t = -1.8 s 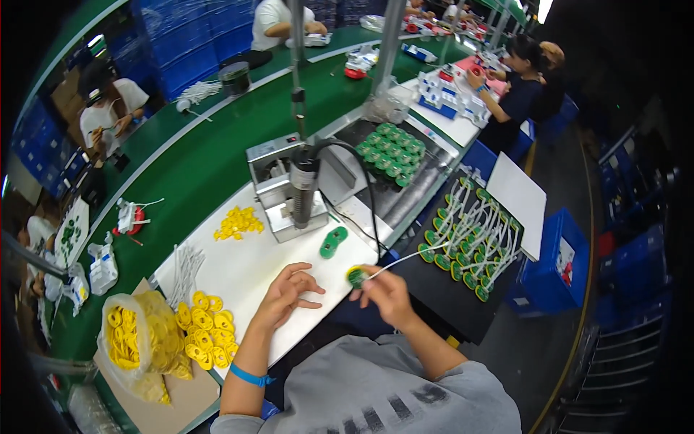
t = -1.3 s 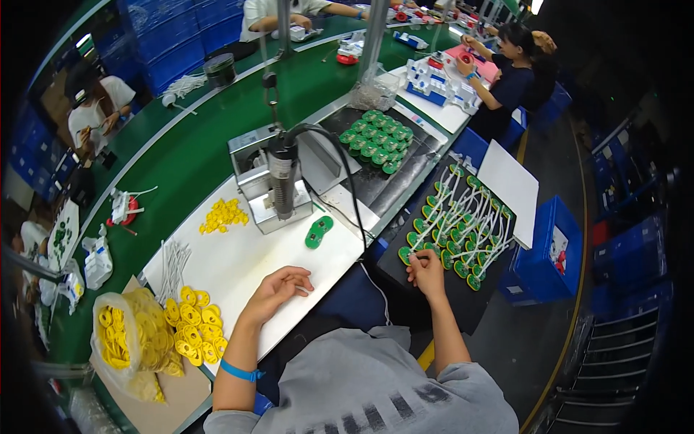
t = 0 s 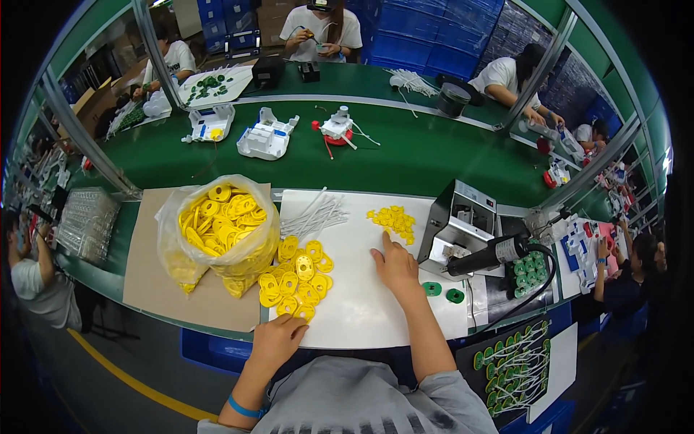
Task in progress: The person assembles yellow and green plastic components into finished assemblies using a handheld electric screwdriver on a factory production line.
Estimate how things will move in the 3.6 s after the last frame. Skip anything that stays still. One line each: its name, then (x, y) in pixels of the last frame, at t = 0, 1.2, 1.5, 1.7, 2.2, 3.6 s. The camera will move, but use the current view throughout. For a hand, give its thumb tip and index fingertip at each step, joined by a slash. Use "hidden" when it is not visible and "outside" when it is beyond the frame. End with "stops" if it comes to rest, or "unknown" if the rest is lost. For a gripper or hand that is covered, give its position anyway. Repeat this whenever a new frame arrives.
yellow oval plastic base: (288, 318) (381, 275) (389, 277) (390, 277) (393, 282) (383, 288)
green oval circuit board: (432, 289) (432, 289) (432, 289) (432, 289) (432, 289) (382, 288)
left hand: (306, 330)/(302, 323) (377, 289)/(383, 254) (383, 287)/(397, 258) (389, 288)/(399, 257) (392, 292)/(400, 259) (384, 297)/(394, 266)
right hand: (376, 253)/(387, 235) (395, 272)/(398, 267) (398, 276)/(400, 273) (396, 279)/(399, 277) (402, 281)/(406, 277) (398, 289)/(399, 284)

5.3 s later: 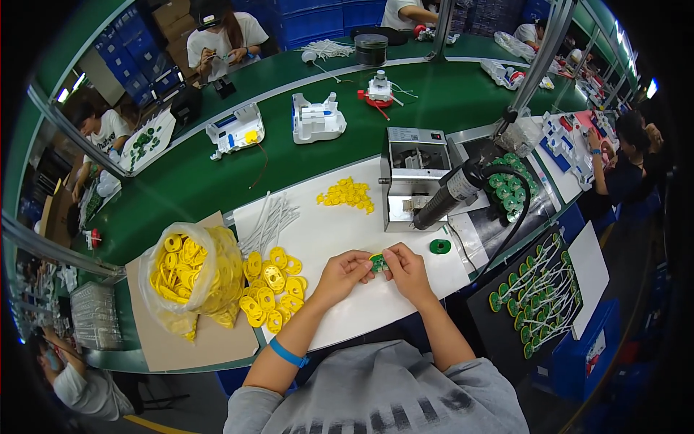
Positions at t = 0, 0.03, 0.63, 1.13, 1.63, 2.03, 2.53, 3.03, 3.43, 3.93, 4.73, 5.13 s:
yellow oval plastic base: (376, 259) (376, 260) hidden hidden hidden hidden hidden hidden hidden hidden hidden (339, 259)
green oval circuit board: (377, 264) (377, 264) (373, 267) (381, 253) (371, 249) (364, 250) (357, 252) (354, 252) (355, 254) (356, 252) (350, 253) (347, 256)
black electric screwdriver: (452, 193) (452, 193) (452, 193) (459, 194) (443, 178) (412, 208) (396, 217) (383, 218) (422, 198) (416, 186) (365, 218) (366, 223)
left hand: (369, 264)/(372, 259) (369, 264)/(372, 259) (381, 275)/(377, 256) (381, 263)/(379, 247) (371, 258)/(370, 243) (360, 259)/(360, 243) (354, 261)/(353, 245) (351, 264)/(349, 248) (352, 264)/(351, 248) (354, 261)/(351, 238) (353, 264)/(344, 238) (345, 267)/(325, 225)
right hand: (384, 253)/(383, 259) (384, 254)/(382, 258) (383, 257)/(382, 259) (436, 205)/(441, 167) (411, 172)/(420, 165) (380, 205)/(393, 186) (364, 217)/(376, 200) (347, 227)/(359, 215) (389, 200)/(396, 190) (386, 183)/(394, 178) (329, 227)/(340, 218) (331, 224)/(341, 210)

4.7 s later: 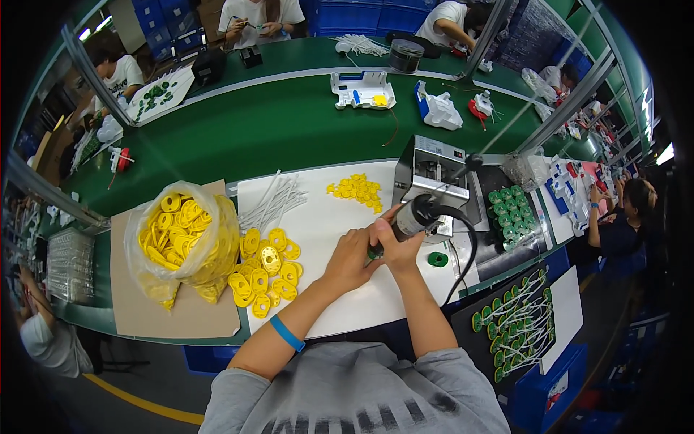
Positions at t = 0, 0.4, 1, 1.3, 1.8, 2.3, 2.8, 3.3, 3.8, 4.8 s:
green oval circuit board: (375, 252) (371, 255) (358, 258) (355, 259) (350, 256) (347, 256) (350, 258) (344, 256) (340, 256) (322, 263)
black electric screwdriver: (410, 220) (403, 231) (380, 239) (371, 236) (358, 241) (353, 239) (364, 242) (340, 238) (333, 238) (364, 237)
left hand: (379, 263)/(377, 235) (372, 265)/(362, 219) (355, 260)/(352, 252) (352, 259)/(350, 255) (356, 269)/(353, 231) (352, 267)/(352, 246) (345, 263)/(347, 258) (346, 268)/(345, 230) (344, 269)/(337, 223) (322, 273)/(326, 255)
right hand: (376, 222)/(387, 215) (385, 219)/(394, 207) (391, 218)/(398, 207) (386, 219)/(391, 206) (371, 223)/(379, 212) (372, 221)/(379, 212) (389, 221)/(392, 210) (361, 222)/(370, 212) (354, 222)/(363, 213) (365, 243)/(399, 225)

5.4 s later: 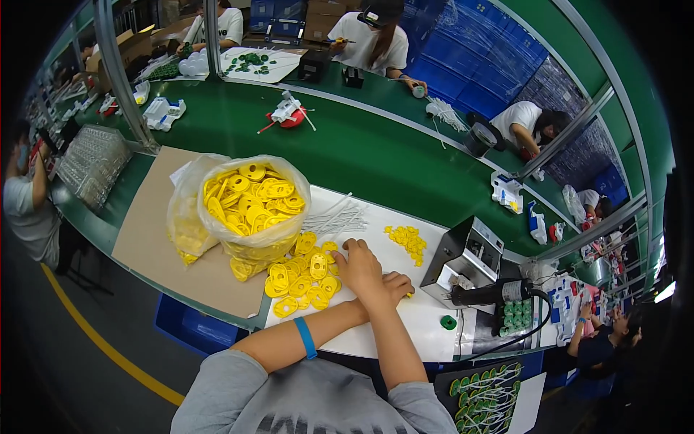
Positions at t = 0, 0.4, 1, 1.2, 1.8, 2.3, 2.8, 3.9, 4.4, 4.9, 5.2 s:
yellow oval plastic base: (409, 293) hidden hidden hidden (385, 273) (379, 277) (383, 280) (372, 288) (377, 288) (448, 396) (440, 412)
green oval circuit board: hidden hidden hidden hidden (387, 276) (381, 279) (384, 282) (368, 286) (374, 290) (449, 395) (441, 412)
short white cable: hidden (360, 224) (352, 213) (409, 231) (406, 284) (400, 284) (406, 285) (395, 298) (419, 300) (465, 402) (456, 417)
left hand: (400, 297)/(411, 291) (404, 297)/(409, 288) (403, 301)/(411, 290) (394, 289)/(400, 273) (394, 283)/(401, 265) (390, 286)/(397, 269) (397, 287)/(406, 272) (388, 278)/(403, 281) (399, 295)/(406, 286) (413, 332)/(427, 321) (413, 331)/(423, 325)
right hand: (338, 251)/(346, 249) (372, 225)/(379, 224) (368, 211)/(369, 204) (416, 235)/(416, 222) (405, 285)/(412, 280) (400, 287)/(407, 284) (407, 287)/(411, 288) (385, 300)/(395, 308) (405, 315)/(428, 309) (461, 398)/(455, 400) (455, 413)/(446, 422)

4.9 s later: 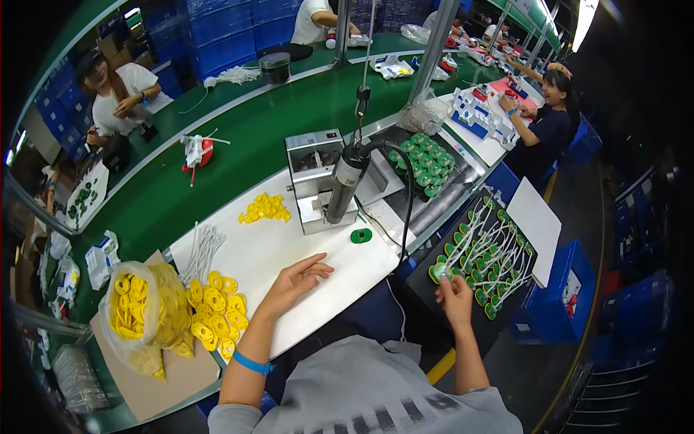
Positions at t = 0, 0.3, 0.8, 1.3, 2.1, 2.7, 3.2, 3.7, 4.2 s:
yellow oval plastic base: (442, 272) (453, 288) (440, 289) stops
green oval circuit board: (442, 271) (454, 288) (441, 288) stops
short white cable: (451, 278) (461, 292) hidden hidden hidden hidden hidden hidden hidden
yellow oval plastic base: (228, 349) (228, 349) (228, 349) (214, 346) (264, 326) (272, 269) stops
green oval circuit board: (361, 235) (361, 235) (361, 235) (361, 235) (361, 235) (361, 235) (361, 235) (361, 235) (347, 239)
small yellow plastic button: hidden hidden hidden hidden (210, 235) (263, 263) (250, 266) (254, 265) (249, 269)
left hand: (317, 280)/(324, 255) (320, 277)/(327, 260) (329, 317)/(327, 304) (209, 360)/(199, 359) (239, 349)/(235, 345) (249, 285)/(241, 260) (251, 280)/(238, 248) stops
right hand: (443, 279)/(441, 284) (456, 290)/(458, 304) (347, 272)/(351, 250) (247, 263)/(244, 253) (211, 240)/(209, 234) (263, 265)/(263, 259) (254, 268)/(255, 263) (256, 266)/(264, 262) (290, 251)/(301, 241)

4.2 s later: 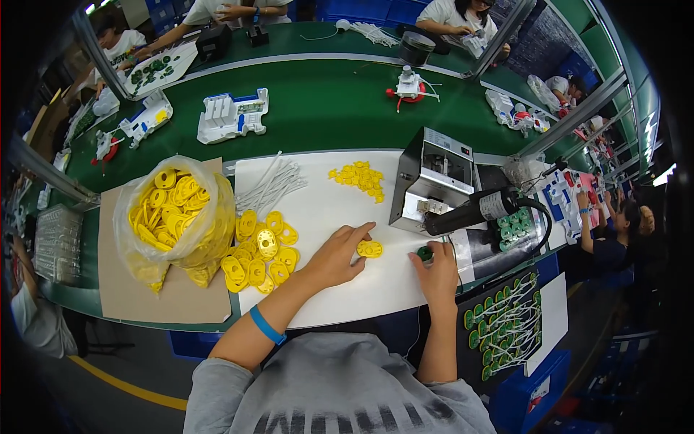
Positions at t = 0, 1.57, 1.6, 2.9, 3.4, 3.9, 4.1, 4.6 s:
black electric screwdriver: (474, 212) (474, 212) (474, 212) (474, 212) (474, 212) (468, 211) (483, 214) (478, 195)
green oval circuit board: (425, 254) (375, 249) (376, 248) (371, 252) (365, 254) (363, 243) stops
left hand: (362, 261)/(374, 225) (390, 267)/(387, 226) (393, 266)/(389, 227) (385, 256)/(387, 249) (399, 266)/(404, 246) (391, 252)/(393, 237) (391, 251)/(391, 237) (387, 249)/(386, 234)
right hand: (418, 252)/(431, 247) (399, 250)/(396, 251) (402, 250)/(398, 250) (403, 250)/(401, 254) (403, 253)/(403, 254) (508, 222)/(505, 191) (525, 220)/(495, 194) (507, 202)/(489, 174)

